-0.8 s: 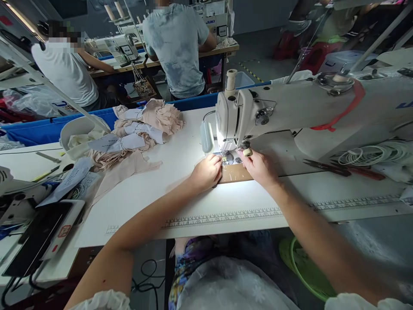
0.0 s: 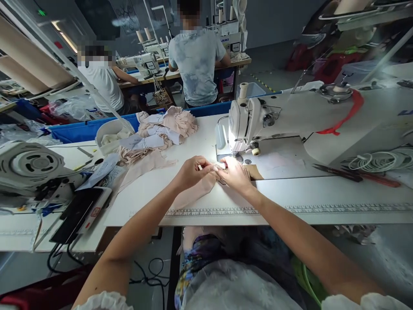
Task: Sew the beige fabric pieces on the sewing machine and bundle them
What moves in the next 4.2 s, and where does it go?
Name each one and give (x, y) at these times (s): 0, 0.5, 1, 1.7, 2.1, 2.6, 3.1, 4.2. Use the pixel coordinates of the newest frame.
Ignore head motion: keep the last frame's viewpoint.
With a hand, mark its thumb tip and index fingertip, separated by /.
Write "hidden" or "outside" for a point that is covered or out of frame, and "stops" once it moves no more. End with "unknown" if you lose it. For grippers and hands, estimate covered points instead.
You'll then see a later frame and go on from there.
sheer beige fabric piece: (197, 189) (196, 182) (180, 185) (179, 185) (188, 189) (191, 178) (191, 178) (189, 176)
left hand: (212, 165)/(209, 172) (198, 169)/(196, 174) (168, 163)/(170, 164) (145, 143)/(146, 144) (203, 169)/(203, 175) (229, 169)/(227, 172) (227, 169)/(226, 172) (231, 172)/(232, 170)
right hand: (216, 165)/(219, 168) (229, 168)/(231, 173) (238, 169)/(237, 173) (231, 170)/(230, 175) (245, 175)/(236, 175) (242, 176)/(236, 177) (248, 176)/(237, 174) (255, 170)/(241, 164)

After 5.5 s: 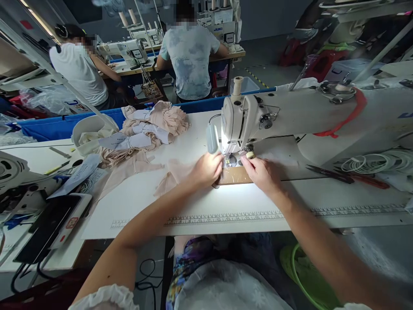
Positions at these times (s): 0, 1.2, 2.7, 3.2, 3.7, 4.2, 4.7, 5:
sheer beige fabric piece: (177, 176) (187, 240) hidden hidden hidden hidden hidden hidden
sheer beige fabric piece: hidden hidden (129, 172) (129, 172) (119, 177) (117, 180) (172, 193) (189, 194)
right hand: (241, 160)/(240, 168) (226, 238)/(232, 235) (278, 164)/(278, 166) (279, 162)/(283, 165) (279, 165)/(280, 163) (267, 173)/(263, 172) (224, 182)/(225, 181) (228, 180)/(228, 180)

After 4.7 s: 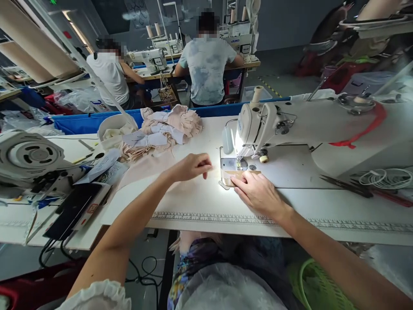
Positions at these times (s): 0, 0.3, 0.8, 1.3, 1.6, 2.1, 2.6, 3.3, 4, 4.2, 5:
sheer beige fabric piece: (187, 188) (201, 191) (200, 190) (198, 192) (189, 183) (190, 183) (193, 182) (194, 179) (195, 194) (195, 195) (191, 197)
left hand: (212, 167)/(207, 170) (232, 173)/(229, 175) (230, 173)/(227, 175) (229, 172)/(227, 174) (229, 183)/(233, 183) (234, 176)/(236, 174) (234, 176)/(238, 172) (234, 174)/(236, 170) (218, 169)/(214, 175) (211, 170)/(206, 173) (193, 177)/(186, 181)
right hand: (235, 184)/(235, 183) (238, 182)/(239, 182) (246, 179)/(243, 183) (238, 182)/(236, 184) (238, 181)/(236, 183) (254, 171)/(247, 168) (251, 167)/(246, 168) (253, 159)/(255, 170) (225, 176)/(228, 172) (218, 171)/(217, 172) (230, 179)/(230, 186)

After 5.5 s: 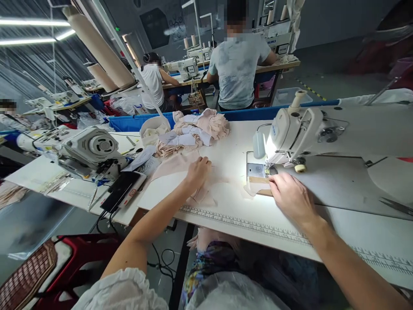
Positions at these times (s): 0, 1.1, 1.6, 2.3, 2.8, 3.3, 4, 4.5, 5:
sheer beige fabric piece: (205, 193) (202, 184) (213, 179) (213, 179) (212, 181) (211, 181) (211, 180) (210, 180) (227, 185)
left hand: (205, 167)/(208, 170) (237, 173)/(236, 178) (259, 179)/(257, 181) (259, 180)/(257, 181) (261, 193)/(266, 190) (264, 185)/(260, 184) (265, 184)/(262, 184) (264, 181)/(261, 180) (236, 169)/(235, 171)
right hand: (271, 180)/(267, 184) (275, 196)/(261, 189) (278, 196)/(264, 191) (278, 192)/(266, 186) (275, 190)/(266, 185) (293, 188)/(276, 179) (286, 166)/(286, 177) (287, 169)/(289, 182) (224, 220)/(228, 190)

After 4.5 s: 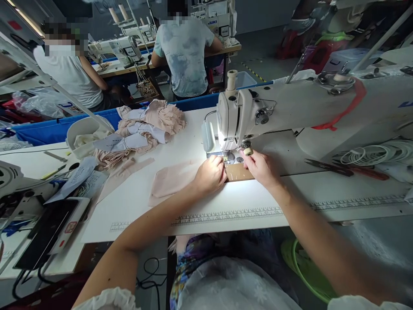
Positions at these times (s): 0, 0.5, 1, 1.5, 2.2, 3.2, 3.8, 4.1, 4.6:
sheer beige fabric piece: (173, 183) (190, 183) (201, 268) (190, 238) hidden hidden hidden hidden hidden
sheer beige fabric piece: (123, 175) (123, 175) (123, 175) (123, 175) (123, 175) (124, 181) (141, 175) (145, 173) (152, 177)
small white label: hidden hidden hidden hidden (253, 171) (218, 168) (221, 171) stops
left hand: (224, 169)/(223, 168) (197, 163)/(196, 166) (145, 261)/(136, 263) (187, 242)/(187, 237) (254, 175)/(245, 171) (152, 168)/(154, 160) (174, 163)/(170, 164) (161, 154)/(160, 156) (168, 159)/(166, 161)
right hand: (240, 153)/(244, 164) (193, 221)/(191, 189) (227, 248)/(227, 251) unknown

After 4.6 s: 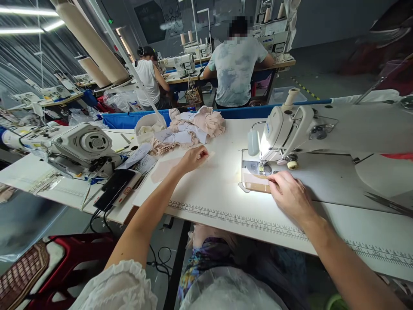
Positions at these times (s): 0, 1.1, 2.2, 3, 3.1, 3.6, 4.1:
sheer beige fabric piece: (194, 168) (222, 190) (224, 190) (220, 178) (220, 177) (223, 175) (222, 173)
small white label: (256, 179) (259, 178) (258, 178) (260, 173) (260, 171) hidden hidden
left hand: (207, 156)/(205, 157) (256, 178)/(251, 180) (253, 176)/(250, 177) (254, 183)/(257, 179) (254, 180)/(258, 177) (254, 178)/(260, 175) (254, 178)/(259, 174)
right hand: (271, 181)/(265, 182) (260, 187)/(259, 187) (266, 184)/(259, 179) (272, 180)/(262, 175) (275, 179)/(266, 174) (275, 174)/(269, 174) (278, 165)/(279, 177)

